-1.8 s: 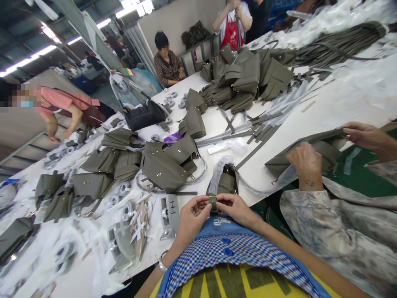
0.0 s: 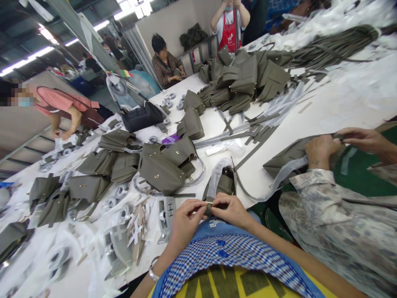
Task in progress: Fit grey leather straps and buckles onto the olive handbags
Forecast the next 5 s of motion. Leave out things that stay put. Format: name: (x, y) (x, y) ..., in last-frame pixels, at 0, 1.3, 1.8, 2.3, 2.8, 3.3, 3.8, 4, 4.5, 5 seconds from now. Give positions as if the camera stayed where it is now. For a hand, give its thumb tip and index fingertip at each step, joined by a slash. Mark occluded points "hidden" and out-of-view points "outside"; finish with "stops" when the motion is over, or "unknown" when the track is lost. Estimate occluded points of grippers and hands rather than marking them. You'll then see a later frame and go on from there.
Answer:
olive handbag: (221, 185) (212, 183) (204, 184) (204, 187) (206, 184) (203, 187) (200, 189) stops
grey leather strap with buckle: (210, 203) (209, 191) (202, 194) (208, 193) (212, 194) (213, 199) (211, 203) (211, 204) stops
left hand: (206, 209)/(208, 206) (210, 199)/(213, 189) (206, 199)/(205, 192) (204, 203)/(203, 194) (203, 203)/(203, 195) (202, 207)/(204, 199) (202, 207)/(205, 198) (204, 207)/(208, 199) (204, 206)/(210, 201) (207, 207)/(212, 202)
right hand: (211, 209)/(211, 211) (216, 190)/(208, 186) (207, 194)/(201, 189) (219, 186)/(218, 185) (229, 187)/(223, 189) (225, 190)/(222, 190) (210, 204)/(209, 200) (208, 207)/(206, 203) (215, 203)/(212, 202) (212, 208)/(208, 206)

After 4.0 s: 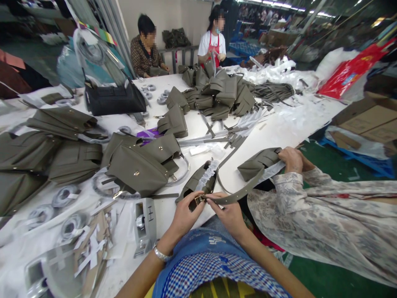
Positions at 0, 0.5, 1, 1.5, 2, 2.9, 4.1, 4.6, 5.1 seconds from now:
olive handbag: (198, 185) (198, 185) (199, 186) (200, 182) (201, 183) (200, 184) (194, 192) (193, 194) (197, 190)
grey leather strap with buckle: (211, 199) (211, 198) (214, 199) (219, 193) (214, 195) (203, 196) (188, 196) (205, 189) (190, 196)
left hand: (204, 202)/(205, 194) (205, 201)/(208, 196) (207, 202)/(209, 197) (204, 198)/(206, 194) (202, 205)/(202, 197) (203, 202)/(204, 193) (157, 205)/(156, 205) (147, 199)/(149, 201) (194, 202)/(194, 198)
right hand: (210, 201)/(206, 197) (216, 196)/(210, 197) (213, 202)/(208, 200) (238, 190)/(235, 186) (234, 190)/(234, 198) (207, 205)/(201, 192) (207, 197)/(207, 191) (203, 193)/(201, 189) (191, 207)/(189, 192)

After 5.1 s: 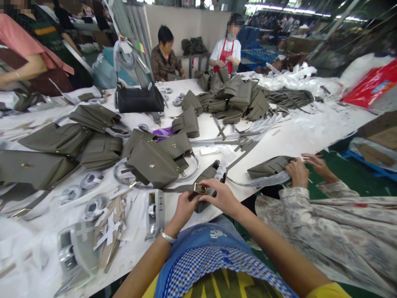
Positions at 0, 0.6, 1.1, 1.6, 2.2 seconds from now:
grey leather strap with buckle: (200, 189) (197, 192) (194, 192) (206, 193) (211, 188)
right hand: (201, 198)/(199, 184) (200, 202)/(199, 189) (207, 196)/(206, 194) (231, 199)/(227, 194) (225, 165)/(224, 167)

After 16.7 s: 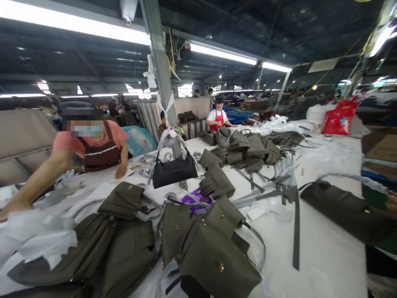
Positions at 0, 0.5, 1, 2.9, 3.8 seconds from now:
olive handbag with gold clasp and wrapped strap: (218, 261) (218, 261) (213, 260) (225, 211) outside

